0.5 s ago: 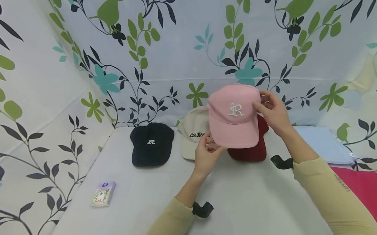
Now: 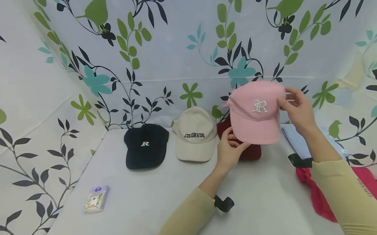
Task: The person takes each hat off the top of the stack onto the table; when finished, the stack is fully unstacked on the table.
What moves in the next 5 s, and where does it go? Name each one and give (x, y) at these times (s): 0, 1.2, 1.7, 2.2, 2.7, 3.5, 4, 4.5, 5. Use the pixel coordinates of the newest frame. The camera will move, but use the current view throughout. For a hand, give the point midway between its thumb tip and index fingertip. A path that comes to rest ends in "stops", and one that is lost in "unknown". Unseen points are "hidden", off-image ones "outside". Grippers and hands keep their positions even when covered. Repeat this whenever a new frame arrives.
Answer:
pink baseball cap: (256, 112) (283, 126) (281, 134) (281, 134) (281, 134) (280, 134) (277, 133) (273, 132) (273, 132)
left hand: (239, 134) (271, 147) (273, 155) (267, 149) (257, 142) (229, 143) (217, 146) (210, 148) (207, 148)
right hand: (276, 94) (297, 113) (292, 122) (293, 119) (287, 121) (274, 130) (273, 127) (268, 126) (270, 125)

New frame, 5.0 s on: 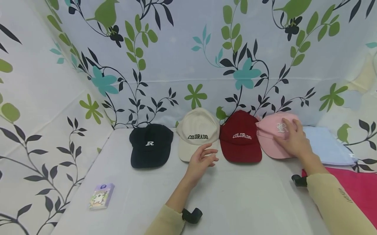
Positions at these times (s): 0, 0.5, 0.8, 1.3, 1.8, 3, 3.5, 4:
left hand: (210, 149) (207, 150) (198, 149) (174, 146) (147, 148) (131, 161) (133, 163) (136, 162)
right hand: (275, 127) (270, 120) (251, 120) (214, 121) (184, 124) (158, 133) stops

